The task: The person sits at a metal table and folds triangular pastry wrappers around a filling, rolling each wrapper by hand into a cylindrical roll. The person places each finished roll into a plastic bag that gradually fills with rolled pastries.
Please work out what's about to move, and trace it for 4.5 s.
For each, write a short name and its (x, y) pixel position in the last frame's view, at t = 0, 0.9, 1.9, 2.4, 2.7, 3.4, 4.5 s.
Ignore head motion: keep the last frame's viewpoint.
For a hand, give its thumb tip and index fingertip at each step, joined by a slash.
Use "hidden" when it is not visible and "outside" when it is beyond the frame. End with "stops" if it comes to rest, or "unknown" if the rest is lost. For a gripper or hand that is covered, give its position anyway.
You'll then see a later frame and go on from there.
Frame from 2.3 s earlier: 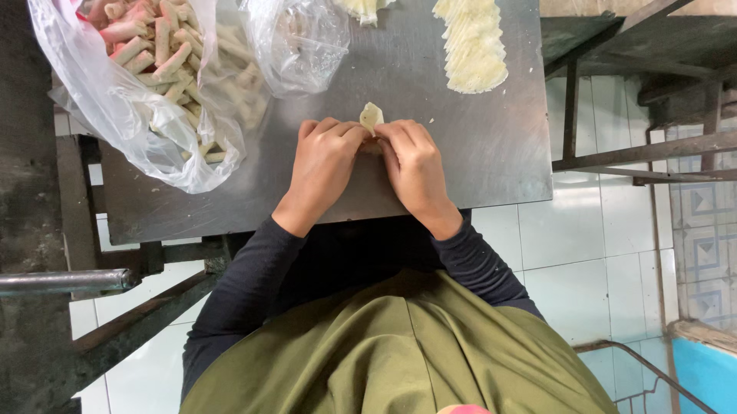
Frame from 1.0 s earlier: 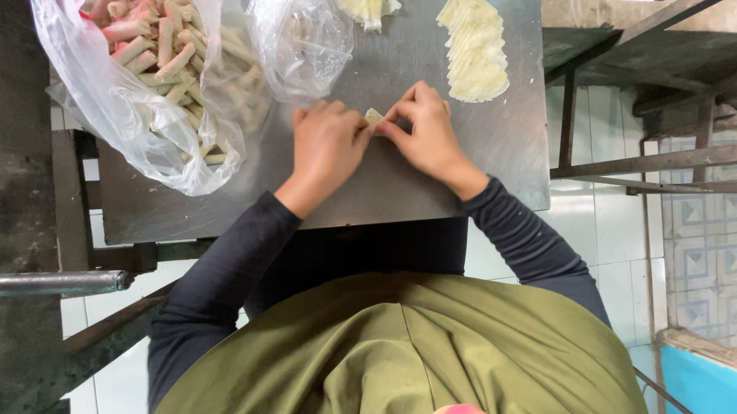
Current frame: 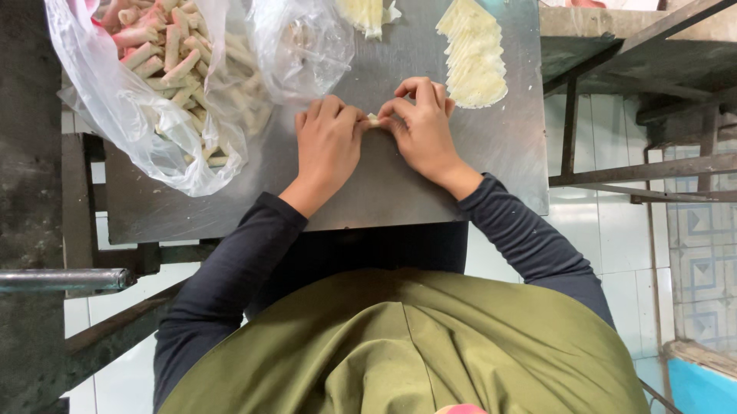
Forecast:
small rolled pastry wrapper: (372, 121) (365, 87) hidden hidden hidden hidden hidden
triangular pastry wrapper: hidden hidden (462, 83) (505, 30) (393, 130) stops
left hand: (365, 122)/(363, 120) (362, 99)/(344, 102) (434, 93)/(443, 87) (431, 90)/(444, 71) (378, 106)/(368, 99) (368, 124)/(359, 101) (386, 115)/(382, 111)
right hand: (383, 121)/(385, 119) (492, 81)/(496, 80) (471, 85)/(472, 86) (517, 21)/(515, 23) (408, 58)/(406, 49) (399, 7)/(399, 3) (469, 48)/(470, 46)

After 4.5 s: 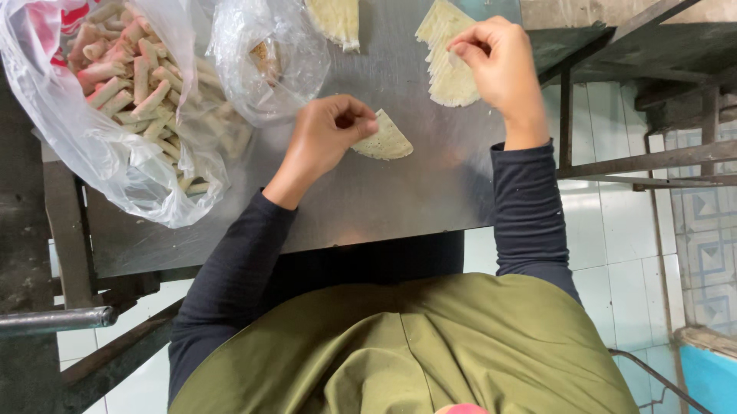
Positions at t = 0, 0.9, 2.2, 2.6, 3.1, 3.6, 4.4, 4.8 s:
small clear bag of brown filling: (271, 61) (271, 61) (266, 68) (260, 30) (281, 51) (289, 57) (282, 69) (282, 69)
small metal spoon: (291, 93) (291, 93) hidden hidden hidden (321, 56) (346, 79) (418, 136)
left hand: (373, 123)/(369, 119) (374, 127)/(374, 121) (254, 101)/(201, 53) (271, 65)/(184, 27) (302, 103)/(229, 59) (302, 110)/(229, 66) (293, 114)/(209, 82) (351, 140)/(342, 131)
right hand: (455, 49)/(455, 47) (462, 71)/(472, 66) (298, 53)/outside outside (309, 99)/(308, 61) (341, 74)/(336, 68) (363, 88)/(355, 80) (442, 142)/(433, 136)

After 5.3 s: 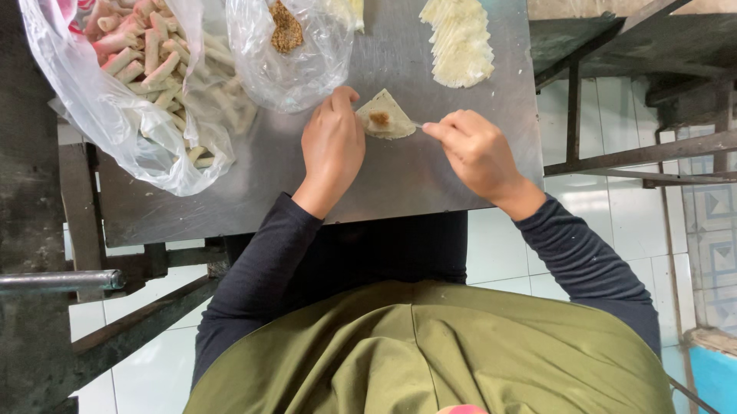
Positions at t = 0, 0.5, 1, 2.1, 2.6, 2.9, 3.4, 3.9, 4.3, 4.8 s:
triangular pastry wrapper: (385, 117) (385, 117) (385, 117) (391, 120) (388, 114) (387, 113) (390, 114) (387, 103) (388, 97) (386, 93)
small metal spoon: (417, 124) (427, 134) (315, 46) hidden hidden hidden hidden hidden hidden hidden
left hand: (353, 116)/(350, 100) (352, 118)/(351, 110) (365, 126)/(359, 94) (373, 128)/(379, 102) (379, 137)/(376, 129) (370, 130)/(376, 125) (380, 111)/(379, 109) (378, 107)/(373, 106) (374, 107)/(374, 105) (376, 91)/(377, 92)
right hand: (444, 138)/(429, 129) (460, 156)/(444, 141) (313, 38)/(320, 32) (414, 134)/(419, 131) (396, 136)/(395, 120) (389, 146)/(384, 124) (404, 115)/(401, 116) (395, 111)/(402, 108) (395, 113)/(399, 107) (393, 107)/(398, 97)

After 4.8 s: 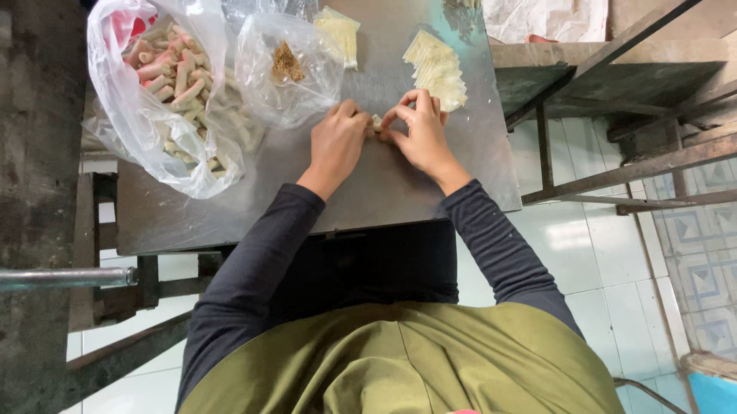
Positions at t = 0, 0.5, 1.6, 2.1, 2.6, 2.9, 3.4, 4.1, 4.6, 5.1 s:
triangular pastry wrapper: hidden hidden hidden (428, 101) (450, 88) (427, 94) (379, 142) (375, 156) stops
small metal spoon: hidden hidden hidden hidden hidden hidden hidden hidden (322, 80) (316, 94)
left hand: (366, 123)/(367, 125) (364, 116)/(356, 111) (276, 55)/(284, 48) (411, 105)/(407, 103) (418, 103)/(425, 91) (389, 101)/(394, 109) (359, 150)/(358, 139) (360, 157)/(356, 151) (365, 157)/(361, 146) (359, 159)/(356, 144)
right hand: (382, 139)/(386, 129) (377, 116)/(384, 107) (440, 115)/(444, 102) (431, 107)/(432, 103) (460, 80)/(457, 85) (424, 106)/(427, 105) (401, 140)/(389, 132) (333, 113)/(335, 93) (334, 87)/(334, 81) (321, 97)/(319, 96)

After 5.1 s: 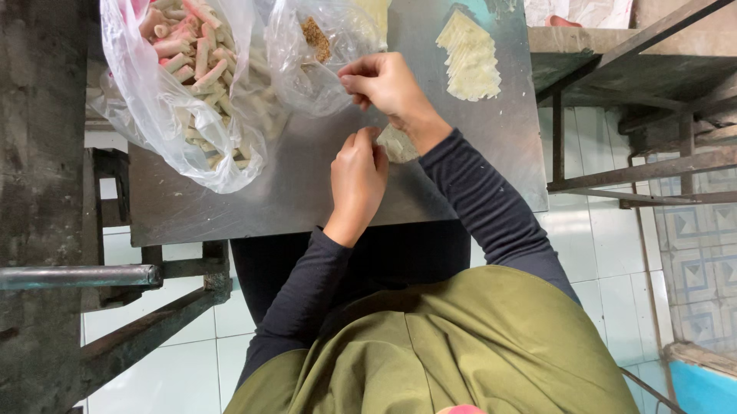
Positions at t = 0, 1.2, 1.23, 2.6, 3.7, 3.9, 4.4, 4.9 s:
triangular pastry wrapper: (397, 144) (385, 150) (385, 150) (387, 150) (381, 139) (380, 139) (379, 135) (379, 132)
small metal spoon: (334, 74) (411, 154) (412, 156) hidden hidden hidden hidden hidden
left hand: (377, 146)/(375, 130) (360, 151)/(358, 142) (360, 150)/(358, 141) (374, 156)/(370, 154) (378, 155)/(369, 154) (377, 148)/(368, 141) (374, 146)/(364, 144) (373, 138)/(366, 137)
right hand: (340, 78)/(337, 76) (444, 164)/(428, 155) (445, 167)/(429, 156) (409, 161)/(414, 157) (386, 148)/(385, 144) (391, 145)/(393, 139) (383, 143)/(393, 140) (383, 136)/(392, 133)

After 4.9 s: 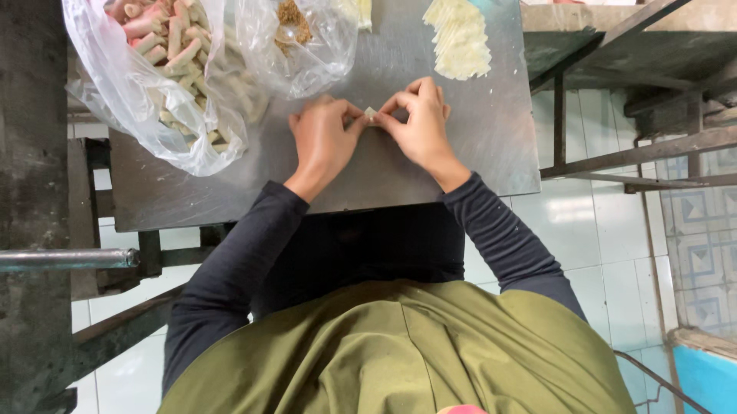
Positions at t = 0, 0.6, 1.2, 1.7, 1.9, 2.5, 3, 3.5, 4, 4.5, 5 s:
triangular pastry wrapper: (371, 116) (372, 115) (374, 95) hidden hidden hidden hidden hidden hidden hidden hidden
triangular pastry wrapper: hidden hidden hidden hidden hidden (482, 29) (387, 122) stops
small metal spoon: hidden hidden hidden hidden (311, 50) hidden hidden (317, 25) (318, 50) (360, 60) (418, 122)
left hand: (365, 123)/(358, 122) (360, 111)/(353, 106) (374, 101)/(364, 97) outside (393, 84)/(398, 71) (422, 61)/(420, 58) (374, 117)/(367, 109) (382, 122)/(372, 110) (375, 124)/(368, 103) (372, 125)/(366, 101) (364, 121)/(358, 95)
right hand: (375, 121)/(384, 117) (379, 109)/(386, 105) (456, 60)/(463, 58) (452, 81)/(456, 70) (445, 71)/(449, 70) (480, 14)/(483, 15) (321, 61)/(329, 42) (322, 27)/(321, 23) (322, 52)/(320, 53) (386, 70)/(379, 66) (438, 127)/(431, 122)

